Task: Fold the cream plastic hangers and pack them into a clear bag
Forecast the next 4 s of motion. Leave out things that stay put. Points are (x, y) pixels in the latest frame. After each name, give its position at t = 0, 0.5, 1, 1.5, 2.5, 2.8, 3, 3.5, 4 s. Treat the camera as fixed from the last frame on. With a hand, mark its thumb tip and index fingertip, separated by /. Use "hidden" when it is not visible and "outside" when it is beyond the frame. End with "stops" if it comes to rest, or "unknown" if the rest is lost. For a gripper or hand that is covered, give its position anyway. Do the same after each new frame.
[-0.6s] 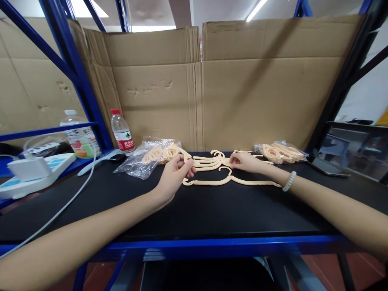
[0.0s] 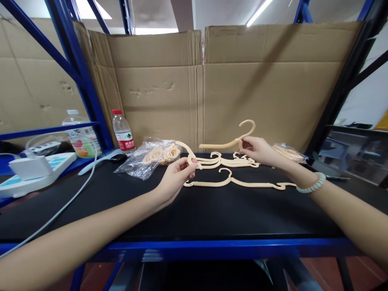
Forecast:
cream plastic hanger: (239, 141) (234, 154) (239, 150) (238, 151) (232, 158) (234, 154) (239, 149) (236, 171) (234, 181)
cream hanger end piece: (187, 151) (182, 157) (181, 156) (184, 155) (179, 156) (171, 160) (174, 159) (181, 181) (172, 187)
left hand: (200, 164)/(196, 167) (200, 167)/(193, 165) (198, 166)/(195, 165) (199, 167)/(195, 168) (194, 170)/(187, 166) (193, 165)/(190, 161) (192, 161)/(193, 164) (217, 228)/(226, 225) (208, 200)/(215, 193)
right hand: (239, 151)/(242, 150) (235, 155)/(235, 159) (237, 152)/(238, 158) (238, 155)/(237, 157) (234, 162)/(230, 162) (236, 157)/(233, 157) (239, 151)/(238, 154) (234, 172)/(236, 169) (233, 185)/(236, 181)

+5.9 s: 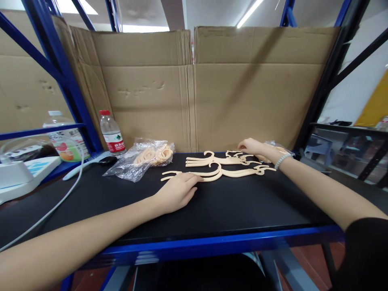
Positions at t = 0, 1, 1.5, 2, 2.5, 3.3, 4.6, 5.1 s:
cream plastic hanger: (214, 161) (214, 161) (214, 161) (215, 161) (221, 145) (229, 155) (231, 157) (231, 159)
cream hanger end piece: (236, 152) (217, 146) (188, 168) (172, 155) (168, 157) (164, 171) (177, 157) (179, 158)
left hand: (194, 188)/(204, 182) (201, 187)/(207, 174) (203, 177)/(200, 181) (185, 161)/(180, 166) (184, 158)/(180, 161) (190, 174)/(184, 170) (193, 167)/(187, 170) (194, 173)/(186, 173)
right hand: (243, 150)/(239, 151) (228, 146)/(228, 145) (214, 167)/(214, 169) (227, 165)/(226, 164) (232, 154)/(233, 153) (232, 160)/(239, 168) (232, 160)/(233, 168) (232, 162)/(232, 170)

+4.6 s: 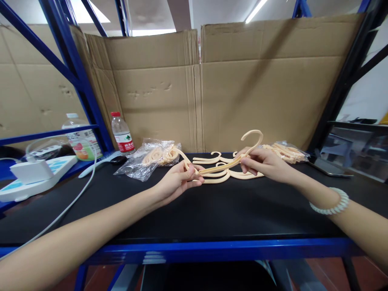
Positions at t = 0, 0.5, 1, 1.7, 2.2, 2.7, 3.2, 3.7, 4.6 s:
cream plastic hanger: (240, 158) (240, 160) (238, 162) (235, 160) (240, 154) (233, 168) (232, 176) stops
cream hanger end piece: (184, 157) (186, 159) (185, 158) (170, 160) (181, 166) (172, 178) (173, 179) (171, 186) (171, 186)
left hand: (200, 168)/(194, 171) (201, 174)/(193, 174) (200, 177)/(192, 175) (191, 167)/(185, 167) (209, 182)/(205, 194) (202, 190)/(205, 189) (196, 185)/(203, 191) (197, 187)/(205, 191) (201, 189)/(208, 190)
right hand: (241, 161)/(241, 169) (241, 164)/(241, 171) (239, 166)/(237, 173) (234, 164)/(233, 162) (238, 154)/(239, 153) (231, 176)/(227, 159) (234, 172)/(233, 164) (251, 155)/(247, 155) (249, 156)/(242, 157)

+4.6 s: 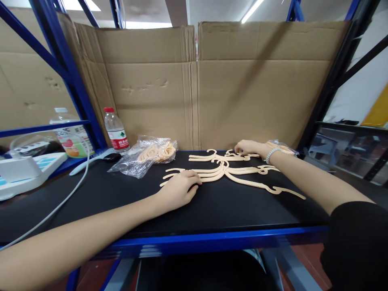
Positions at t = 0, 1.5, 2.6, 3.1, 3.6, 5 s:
cream plastic hanger: (216, 157) (216, 157) (229, 135) (230, 149) (229, 152) (223, 161)
cream hanger end piece: (239, 153) (172, 152) (170, 152) (176, 151) (175, 151) (168, 187)
left hand: (196, 186)/(203, 186) (183, 157)/(184, 161) (189, 159)/(185, 162) (190, 161)/(183, 161) (190, 166)/(182, 163) (207, 210)/(214, 213)
right hand: (242, 154)/(236, 155) (244, 171)/(246, 174) (240, 149)/(238, 143) (239, 157)/(237, 156) (238, 158)/(235, 157) (240, 173)/(239, 173)

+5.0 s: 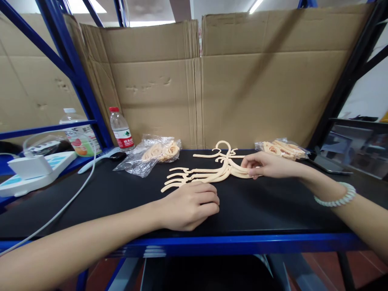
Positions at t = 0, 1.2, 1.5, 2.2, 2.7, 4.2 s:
cream plastic hanger: (228, 160) (228, 169) stops
cream plastic hanger: (219, 154) (219, 154) (219, 154) (219, 154) (219, 154) (231, 148)
cream hanger end piece: (172, 187) (174, 173) (174, 173) (174, 173) (174, 173) hidden
cream hanger end piece: (233, 151) (233, 151) (234, 150) (225, 137) (185, 167) (181, 153)
left hand: (212, 211)/(219, 215) (210, 202)/(217, 179) (210, 201)/(221, 186) (213, 196)/(222, 182) (211, 174)/(208, 180) (199, 165)/(193, 165)
right hand: (246, 173)/(245, 173) (245, 159)/(239, 161) (235, 150)/(229, 152) (233, 137)/(230, 138) (208, 181)/(211, 179) (239, 161)/(232, 151)

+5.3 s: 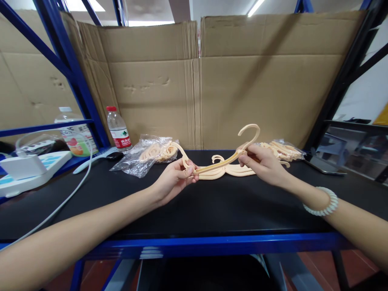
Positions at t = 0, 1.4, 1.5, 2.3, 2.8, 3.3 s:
cream plastic hanger: (239, 153) (240, 153) (241, 149) (229, 168) (226, 176) (224, 168)
cream hanger end piece: (182, 154) (171, 164) (171, 163) (173, 173) (168, 182) (173, 170)
left hand: (198, 169)/(193, 169) (199, 171)/(191, 169) (200, 171)/(192, 170) (214, 217)/(225, 203) (214, 210)/(208, 179) (210, 192)/(205, 169)
right hand: (240, 156)/(238, 158) (239, 156)/(238, 156) (241, 150)/(242, 152) (228, 172)/(226, 157) (223, 179)/(226, 163) (221, 168)/(224, 158)

